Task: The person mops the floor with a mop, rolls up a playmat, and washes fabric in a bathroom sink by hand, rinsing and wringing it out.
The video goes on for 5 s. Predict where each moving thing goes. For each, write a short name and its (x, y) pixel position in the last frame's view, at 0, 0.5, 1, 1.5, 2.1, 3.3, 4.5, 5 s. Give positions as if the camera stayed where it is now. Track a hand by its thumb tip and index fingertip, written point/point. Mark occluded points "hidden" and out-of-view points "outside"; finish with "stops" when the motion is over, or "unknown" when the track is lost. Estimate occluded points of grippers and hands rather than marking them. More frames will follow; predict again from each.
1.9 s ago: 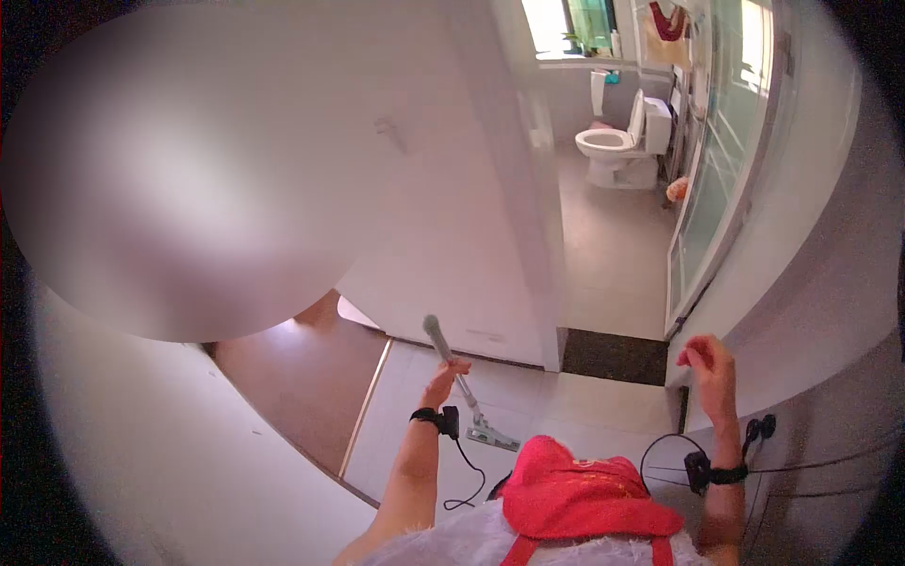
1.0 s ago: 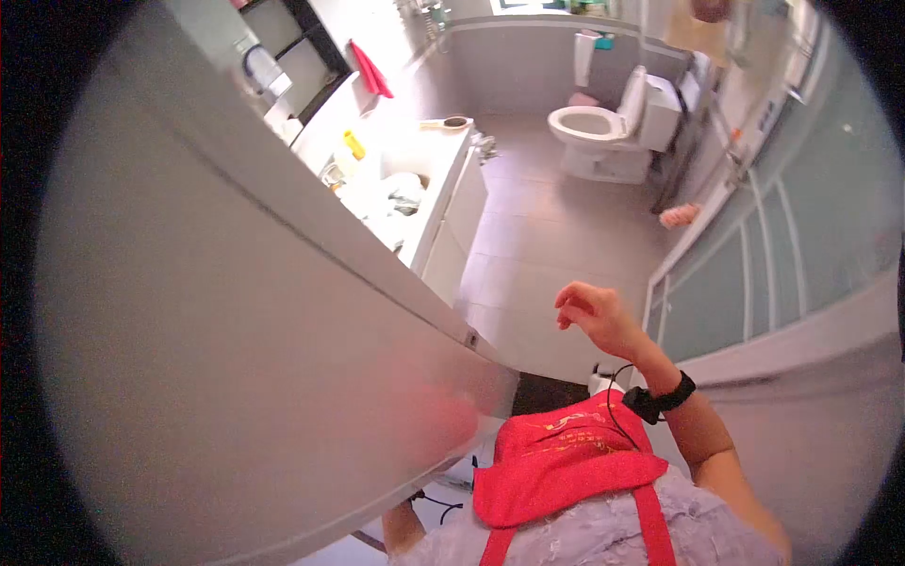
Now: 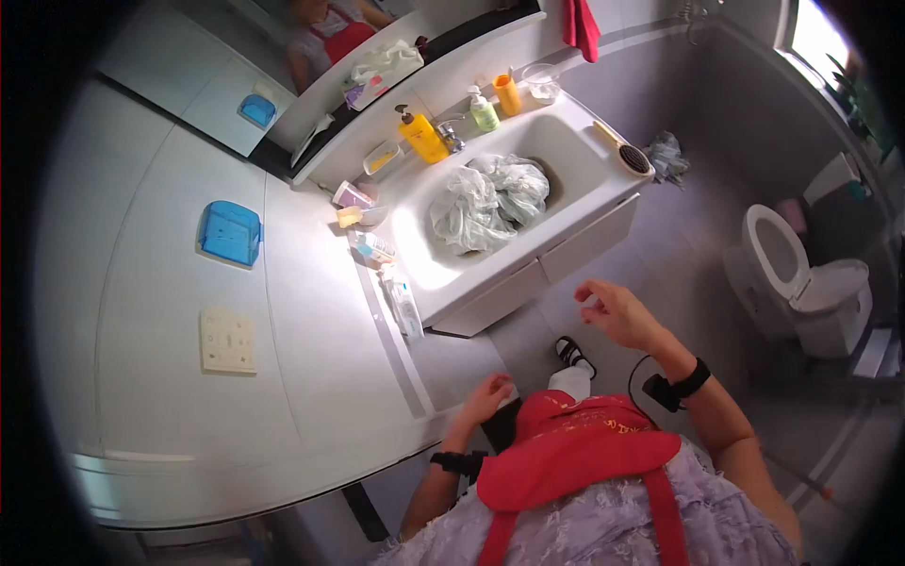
left hand: (507, 387)/(508, 380) (472, 224)/(474, 224) (426, 184)/(429, 186) (437, 203)/(427, 226) (441, 170)/(453, 186) (478, 208)/(462, 192) (473, 201)/(462, 195) (472, 195)/(458, 216)
right hand: (587, 312)/(583, 297) (591, 181)/(590, 154) (518, 142)/(517, 140) (518, 146)/(525, 142) (469, 152)/(477, 163) (502, 190)/(486, 180) (494, 186)/(487, 173) (507, 177)/(513, 165)

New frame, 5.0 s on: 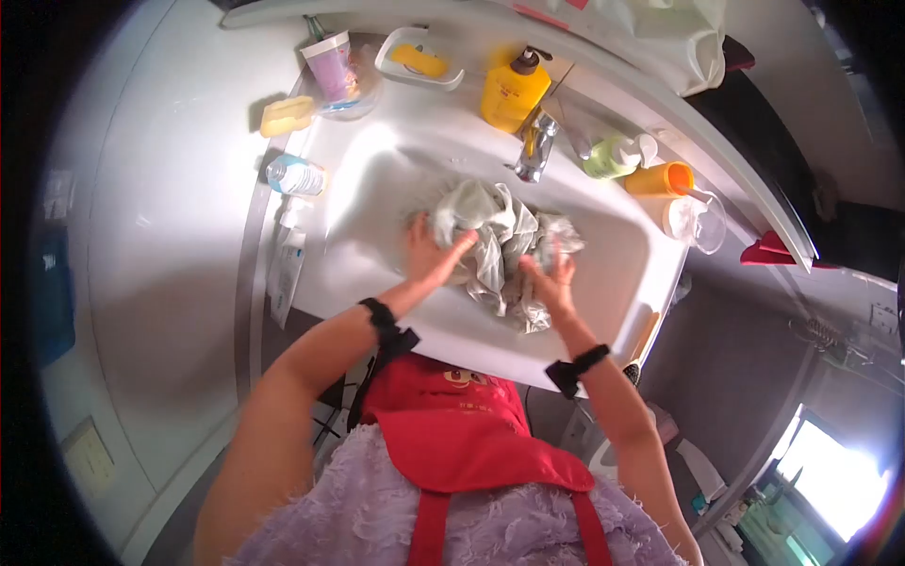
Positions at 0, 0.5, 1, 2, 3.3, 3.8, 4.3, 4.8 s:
white fabric bundle: (498, 248) (493, 226) (483, 250) (456, 273) (414, 238) (409, 273) (397, 267) (368, 236)
left hand: (471, 237)/(435, 218) (476, 221)/(475, 203) (462, 263)/(449, 221) (452, 314)/(447, 253) (334, 241)/(357, 221) (400, 223)/(428, 218) (381, 282)/(407, 270) (316, 266)/(320, 240)
right hand: (528, 259)/(555, 238) (515, 233)/(517, 201) (520, 284)/(549, 250) (453, 287)/(469, 250) (484, 270)/(451, 246) (456, 283)/(428, 262) (467, 270)/(467, 256) (498, 267)/(494, 236)

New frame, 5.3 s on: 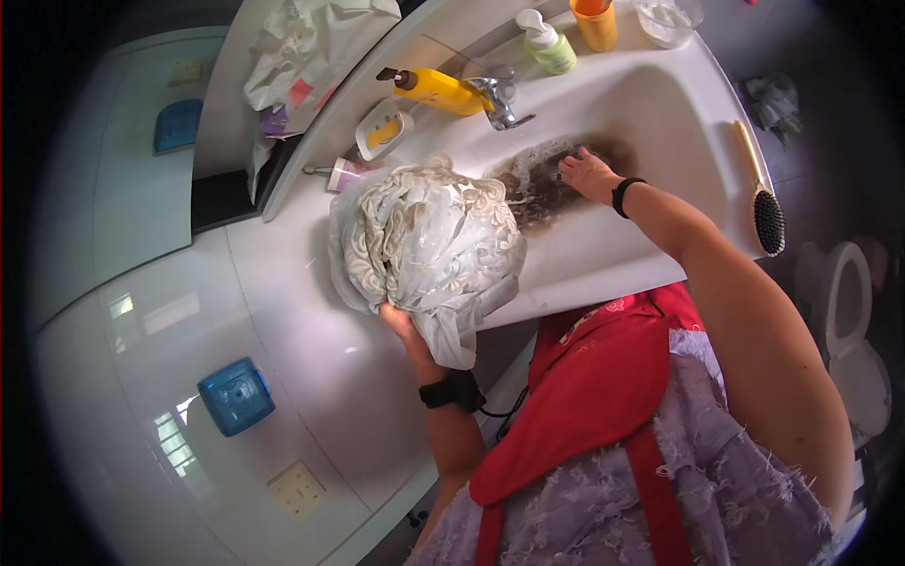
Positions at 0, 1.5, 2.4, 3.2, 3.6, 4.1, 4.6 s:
white fabric bundle: (427, 249) (424, 255) (409, 264) (401, 265) (403, 262) (397, 269) (394, 271)
chrome faucet lever: (493, 89) (493, 89) (493, 89) (484, 83) (477, 78) stops
left hand: (397, 308)/(385, 285) (391, 309)/(396, 270) (370, 300)/(395, 265) (364, 293)/(389, 265) (365, 291)/(392, 264) (363, 296)/(391, 269) (360, 299)/(387, 267)
right hand: (582, 186)/(567, 177) (553, 307)/(544, 277) (628, 230)/(627, 195) (484, 26)/(504, 41) (484, 30)/(499, 57) (522, 78)/(495, 123) (523, 91)/(493, 133)

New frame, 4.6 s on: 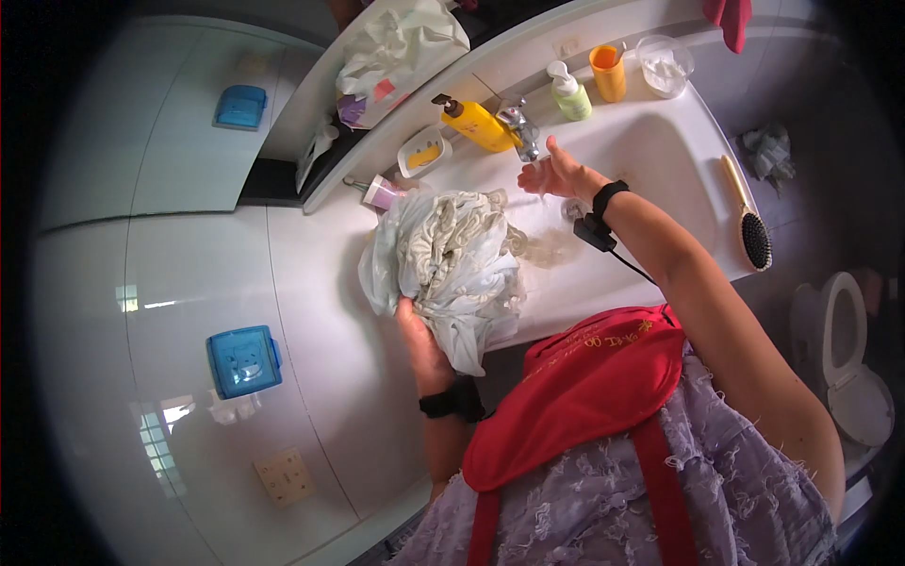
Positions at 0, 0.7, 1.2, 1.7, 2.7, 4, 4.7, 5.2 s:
right hand: (552, 135)/(522, 170) (542, 155)/(528, 166) (535, 155)/(518, 168) (538, 154)/(519, 179) (541, 145)/(519, 179) (560, 181)/(552, 199) (616, 194)/(614, 188) (596, 233)/(570, 217)

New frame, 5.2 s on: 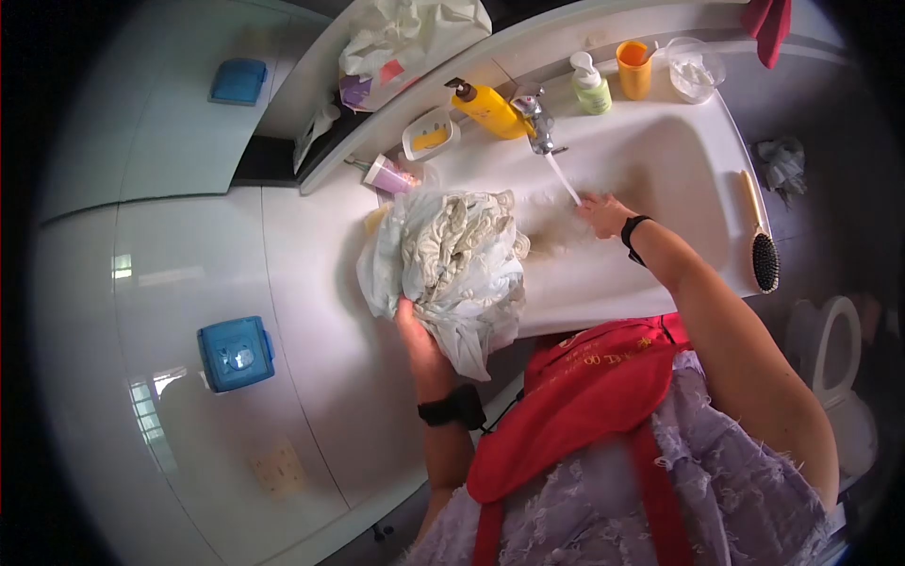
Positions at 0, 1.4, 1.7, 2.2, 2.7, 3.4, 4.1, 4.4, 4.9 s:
right hand: (606, 230)/(581, 211) (603, 220)/(582, 211) (602, 218)/(582, 205) (581, 178)/(569, 156) (574, 117)/(549, 91) (600, 152)/(581, 117) (628, 200)/(619, 173) (631, 221)/(620, 200) (604, 239)/(583, 212)

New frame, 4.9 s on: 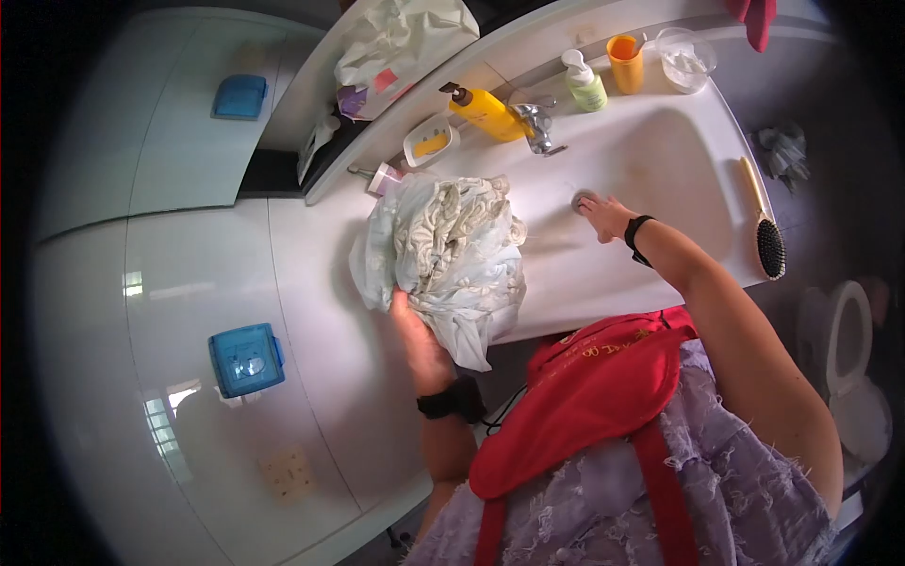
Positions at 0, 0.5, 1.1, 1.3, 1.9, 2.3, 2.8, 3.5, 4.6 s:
white fabric bundle: (440, 258) (440, 255) (444, 246) (449, 243) (520, 232) (562, 218) (560, 242) (543, 222) (551, 226)
chrome faucet lever: (532, 117) (532, 117) (532, 117) (523, 115) (508, 108) stops
round metal drain stopper: (584, 202) (583, 203) (564, 212) (564, 212) hidden hidden hidden hidden hidden
left hand: (404, 282)/(426, 261) (405, 275)/(428, 254) (409, 265)/(427, 244) (419, 260)/(439, 245) (502, 239)/(490, 218) (533, 247)/(503, 207) (531, 245)/(530, 225) (563, 269)/(534, 212) (549, 268)/(522, 214)
right hand: (605, 234)/(583, 209) (607, 242)/(584, 215) (565, 153)/(558, 115) (525, 105)/(527, 100) (518, 166)/(528, 131) (586, 239)/(569, 184) (598, 240)/(592, 224) (605, 261)/(578, 207) (607, 249)/(588, 190)

